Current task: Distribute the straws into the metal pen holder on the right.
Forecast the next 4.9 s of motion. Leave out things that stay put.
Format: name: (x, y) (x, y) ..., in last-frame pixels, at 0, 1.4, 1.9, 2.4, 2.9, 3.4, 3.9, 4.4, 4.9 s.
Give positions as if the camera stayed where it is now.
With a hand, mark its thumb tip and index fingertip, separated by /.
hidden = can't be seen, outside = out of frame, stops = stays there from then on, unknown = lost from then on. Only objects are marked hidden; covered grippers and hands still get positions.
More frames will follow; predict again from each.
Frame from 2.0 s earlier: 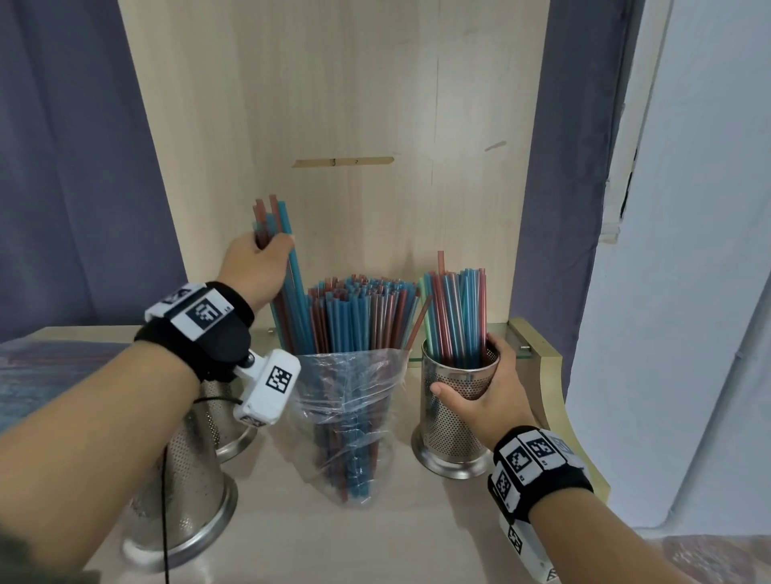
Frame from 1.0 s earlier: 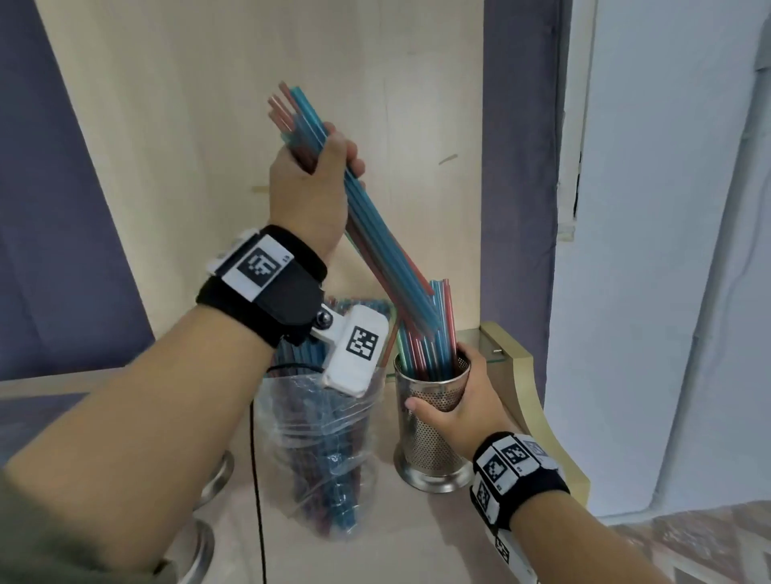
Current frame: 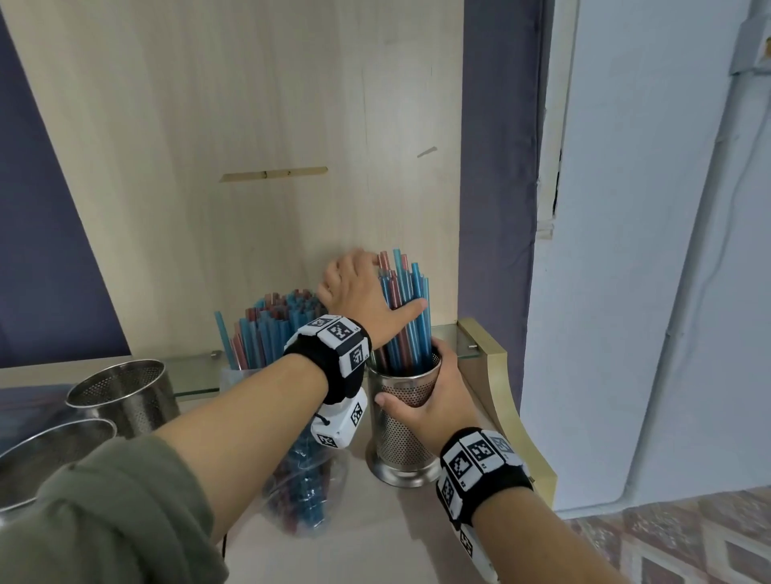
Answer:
perforated metal pen holder: (404, 421) (424, 410) stops
bunch of red and blue straws: hidden hidden hidden (225, 344) (229, 336) (253, 348) (191, 273) (171, 328) (210, 439)
left hand: (426, 298)/(380, 260) (298, 373)/(197, 346) (257, 347)/(242, 364) (219, 291)/(233, 307) (266, 279)/(227, 281) (269, 299)/(256, 301) (194, 189)/(180, 200) (198, 220)/(182, 234) (262, 337)/(230, 365)
right hand: (374, 400)/(419, 336) (393, 382)/(455, 331) stops

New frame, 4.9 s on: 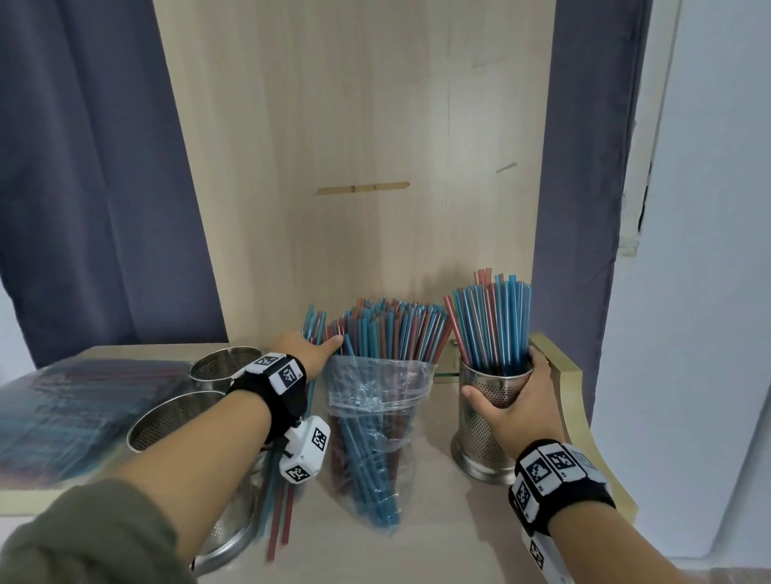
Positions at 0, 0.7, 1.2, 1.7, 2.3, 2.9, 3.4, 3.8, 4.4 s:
bunch of red and blue straws: (296, 421) (294, 388) (300, 319) (314, 352) (238, 210) (311, 423) (297, 411) (278, 308) (320, 195)
left hand: (344, 335)/(315, 357) (336, 313)/(322, 328) (328, 256)/(321, 259) (330, 282)/(324, 285) (226, 121)/(217, 136) (348, 343)/(312, 360) (330, 324)/(310, 338) (301, 234)/(292, 245) (300, 88)/(311, 114)

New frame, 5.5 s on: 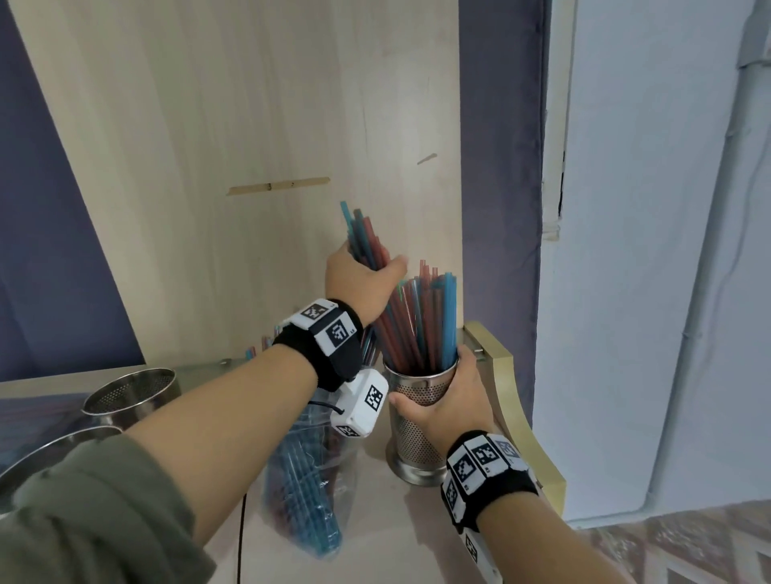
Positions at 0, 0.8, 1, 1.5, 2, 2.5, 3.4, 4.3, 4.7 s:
clear plastic bag of straws: (312, 458) (312, 458) (312, 458) (312, 458) (289, 436) (254, 443) (256, 435) (239, 459) (239, 459)
bunch of red and blue straws: hidden hidden hidden hidden hidden hidden hidden (222, 348) (177, 292)
left hand: (402, 255)/(388, 264) (377, 285)/(340, 248) (267, 259)/(248, 261) (301, 358)/(265, 375) (308, 381)/(273, 379) (253, 374)/(201, 391) (257, 362)/(227, 399) (211, 279)/(222, 301) (140, 197)/(145, 221)

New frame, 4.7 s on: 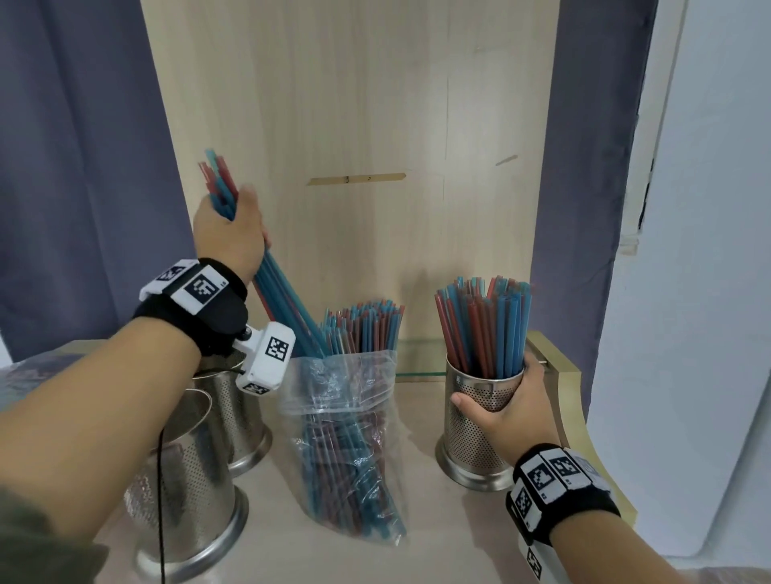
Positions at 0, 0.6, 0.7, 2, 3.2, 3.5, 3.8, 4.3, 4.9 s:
bunch of red and blue straws: (267, 273) (203, 184) (249, 243) (308, 401) (403, 258) (437, 288) (451, 310) (462, 336) hidden
left hand: (247, 182)/(248, 205) (136, 59)/(153, 105) (243, 117)/(242, 158) (349, 314)/(345, 328) (402, 168)/(379, 182) (441, 210)/(422, 228) (466, 251)/(452, 271) (473, 309)/(441, 252) (353, 334)/(310, 315)

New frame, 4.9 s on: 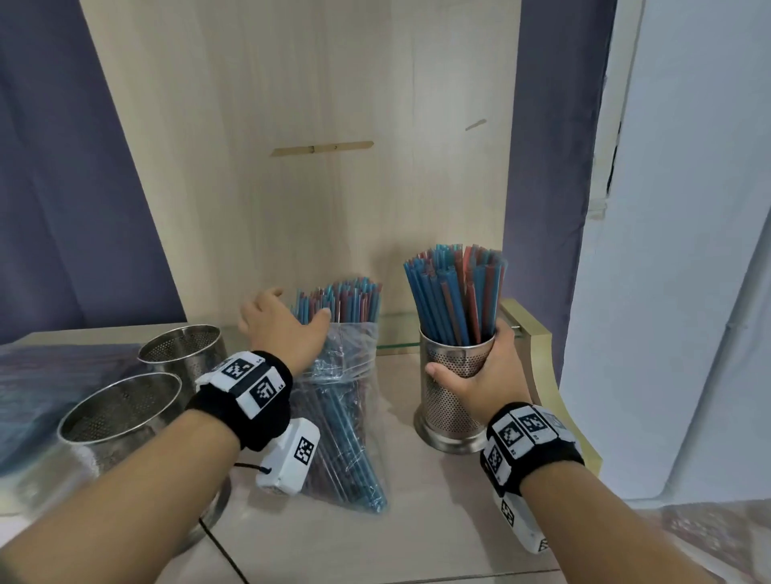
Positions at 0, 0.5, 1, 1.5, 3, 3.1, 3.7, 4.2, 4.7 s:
bunch of red and blue straws: hidden hidden hidden hidden (283, 305) (279, 298) (248, 236) (218, 156) (362, 177)
left hand: (326, 308)/(280, 292) (318, 320)/(281, 358) (310, 330)/(274, 334) (319, 332)/(293, 348) (289, 247)/(288, 262) (286, 234)/(282, 250) (239, 139)/(221, 158) (179, 21)/(167, 49) (356, 31)/(342, 63)

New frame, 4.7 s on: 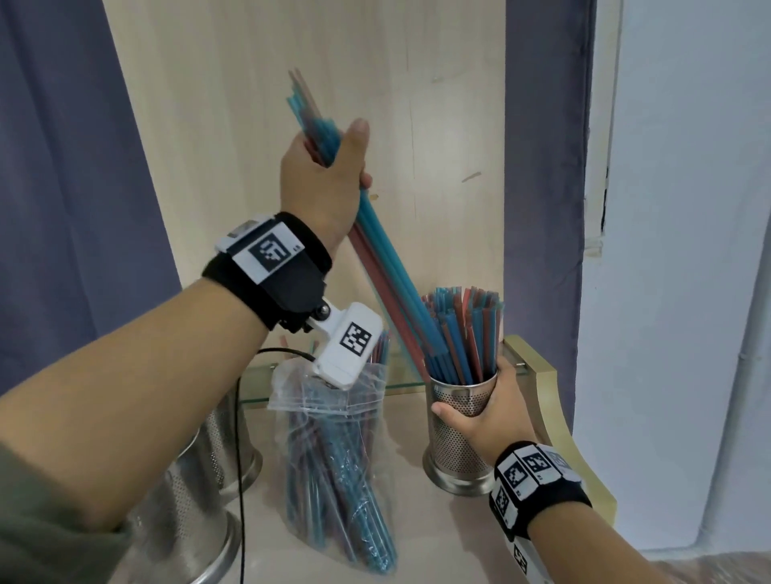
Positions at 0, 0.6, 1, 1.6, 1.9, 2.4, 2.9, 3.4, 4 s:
perforated metal pen holder: (460, 434) (462, 432) (462, 433) (462, 433) (462, 432) (462, 434) (462, 433) (460, 432) (501, 423)
bunch of red and blue straws: (367, 235) (416, 246) (365, 195) (398, 258) (413, 279) (440, 335) (450, 346) hidden hidden
left hand: (359, 119)/(348, 144) (403, 156)/(389, 165) (336, 73)/(328, 105) (372, 169)/(363, 185) (400, 191)/(386, 207) (459, 290)/(437, 287) (451, 296)/(432, 242) (364, 345)/(313, 312) (374, 438)/(277, 384)
right hand: (432, 408)/(479, 355) (432, 409)/(478, 358) (432, 408)/(479, 357) (433, 409)/(479, 358) (433, 408)/(479, 356) (431, 408)/(476, 357) (431, 408)/(477, 357) (430, 408)/(480, 356) (478, 396)/(531, 352)

